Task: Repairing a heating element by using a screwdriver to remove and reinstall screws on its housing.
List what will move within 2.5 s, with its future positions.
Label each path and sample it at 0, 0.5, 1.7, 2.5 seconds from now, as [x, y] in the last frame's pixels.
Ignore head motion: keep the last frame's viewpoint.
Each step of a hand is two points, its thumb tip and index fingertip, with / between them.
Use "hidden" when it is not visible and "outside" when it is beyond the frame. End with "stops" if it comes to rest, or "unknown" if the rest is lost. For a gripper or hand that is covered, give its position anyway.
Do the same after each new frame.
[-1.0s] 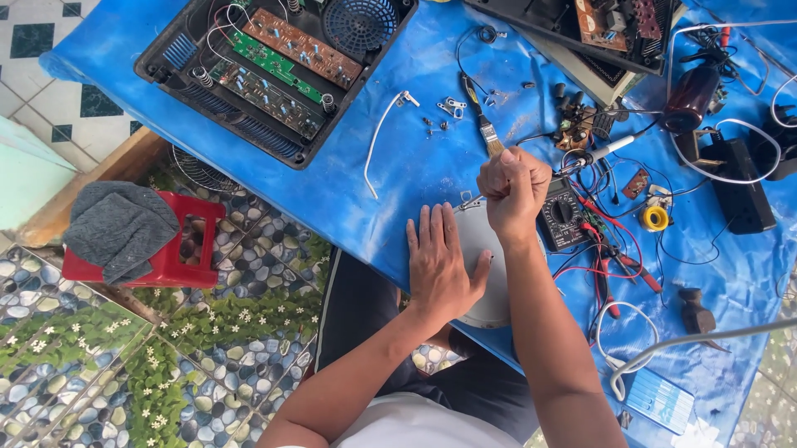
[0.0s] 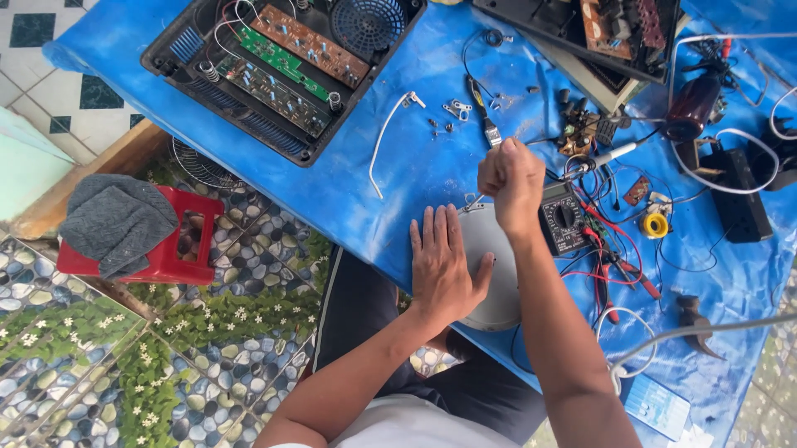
right hand: [507, 142]/[509, 182] [525, 140]/[502, 162] [489, 147]/[495, 166] [489, 163]/[516, 191]

